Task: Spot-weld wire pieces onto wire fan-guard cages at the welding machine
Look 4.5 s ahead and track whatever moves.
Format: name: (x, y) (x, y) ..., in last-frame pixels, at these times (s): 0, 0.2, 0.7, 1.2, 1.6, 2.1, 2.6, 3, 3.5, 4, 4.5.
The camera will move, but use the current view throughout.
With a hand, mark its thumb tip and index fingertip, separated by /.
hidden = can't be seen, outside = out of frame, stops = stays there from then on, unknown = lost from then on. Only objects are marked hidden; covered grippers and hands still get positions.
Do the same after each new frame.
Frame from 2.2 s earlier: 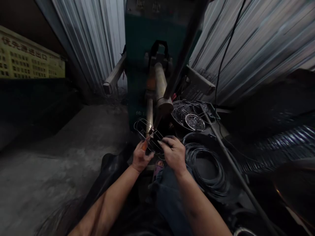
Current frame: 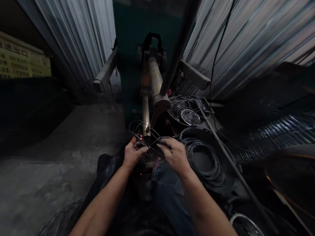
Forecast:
left hand: (148, 147)/(142, 136) (146, 144)/(140, 134) (146, 142)/(141, 133) (150, 147)/(145, 138) (146, 144)/(144, 140) (145, 141)/(145, 143) unknown
right hand: (160, 143)/(156, 145) (156, 138)/(152, 140) (155, 133)/(151, 136) (165, 151)/(165, 149) (159, 139)/(155, 143) (159, 144)/(159, 142) (161, 145)/(158, 148) (156, 139)/(154, 144) (154, 135)/(153, 141) (154, 132)/(153, 136) (168, 154)/(169, 151)

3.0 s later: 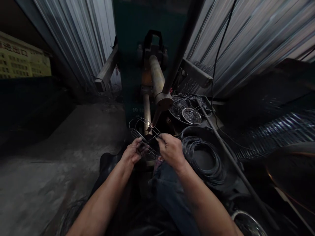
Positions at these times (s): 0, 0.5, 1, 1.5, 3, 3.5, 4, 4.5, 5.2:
round wire fan-guard cage: (147, 138) (147, 136) (148, 136) (152, 139) (148, 137) (151, 136) (153, 135) (152, 136) (147, 136)
left hand: (142, 138)/(141, 141) (142, 136)/(144, 139) (142, 135)/(144, 139) (151, 153)/(145, 137) (149, 142)/(141, 133) (149, 139)/(145, 134) (150, 139)/(145, 133) (149, 139)/(145, 134) (140, 132)/(139, 136)
right hand: (159, 138)/(156, 143) (156, 134)/(155, 140) (156, 130)/(155, 134) (170, 153)/(171, 150) (163, 143)/(160, 145) (163, 140)/(163, 141) (167, 142)/(167, 141) (163, 141)/(165, 138) (147, 121)/(151, 121)

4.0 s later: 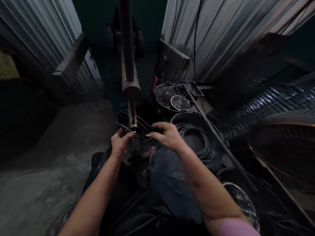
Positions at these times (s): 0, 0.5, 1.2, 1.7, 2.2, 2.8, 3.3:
round wire fan-guard cage: (135, 128) (134, 129) (130, 130) (133, 131) (135, 136) (140, 140) (135, 153)
left hand: (133, 132)/(130, 127) (133, 132)/(130, 128) (123, 127)/(124, 131) (126, 128)/(127, 133) (128, 131)/(128, 135) (134, 139)/(126, 137) (132, 159)/(124, 154)
right hand: (148, 133)/(149, 131) (144, 133)/(146, 129) (124, 115)/(130, 114) (122, 113)/(130, 111) (152, 134)/(155, 131) (143, 196)/(137, 175) (133, 183)/(134, 161)

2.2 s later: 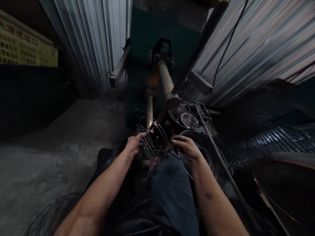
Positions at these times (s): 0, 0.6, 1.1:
round wire fan-guard cage: (153, 140) (157, 144) (150, 155)
left hand: (146, 134)/(144, 138) (153, 142)/(144, 138) (148, 160)/(140, 153)
right hand: (172, 142)/(173, 140) (158, 194)/(154, 175) (143, 182)/(146, 162)

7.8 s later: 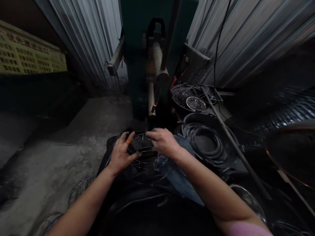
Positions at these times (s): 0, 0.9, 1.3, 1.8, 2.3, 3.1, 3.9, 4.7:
round wire fan-guard cage: (145, 152) (153, 122) (153, 117) (154, 113) stops
thin wire ring: (146, 156) (153, 116) (153, 111) (154, 108) (153, 107) (152, 107) (154, 109) (155, 108)
left hand: (138, 151)/(135, 133) (139, 125)/(144, 117) (141, 121)/(146, 113) (142, 118)/(144, 113) (140, 118)/(141, 114) (140, 118)/(140, 115) (157, 127)/(162, 118) (153, 124)/(154, 113)
right hand: (152, 137)/(147, 135) (165, 114)/(165, 115) (165, 113)/(165, 115) (164, 109)/(165, 111) (163, 108)/(164, 109) (163, 106)/(164, 108) (173, 116)/(173, 115) (163, 112)/(162, 114)

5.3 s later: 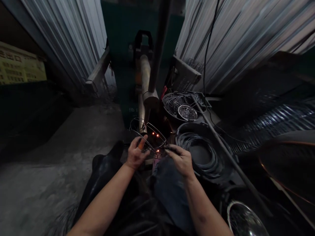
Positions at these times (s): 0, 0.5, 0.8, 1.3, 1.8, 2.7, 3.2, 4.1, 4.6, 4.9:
left hand: (148, 149)/(146, 136) (147, 144)/(138, 130) (147, 143)/(138, 129) (148, 145)/(138, 131) (145, 138)/(137, 129) (139, 135)/(137, 134) (139, 134)/(137, 134) (146, 143)/(144, 143) (142, 143)/(146, 147) (141, 142)/(144, 144)
right hand: (167, 150)/(166, 147) (154, 135)/(152, 137) (152, 132)/(150, 134) (159, 144)/(157, 146) (150, 130)/(147, 131) (153, 134)/(151, 135) (153, 133)/(152, 134) (164, 147)/(165, 145) (164, 153)/(163, 154) (163, 148)/(161, 150)

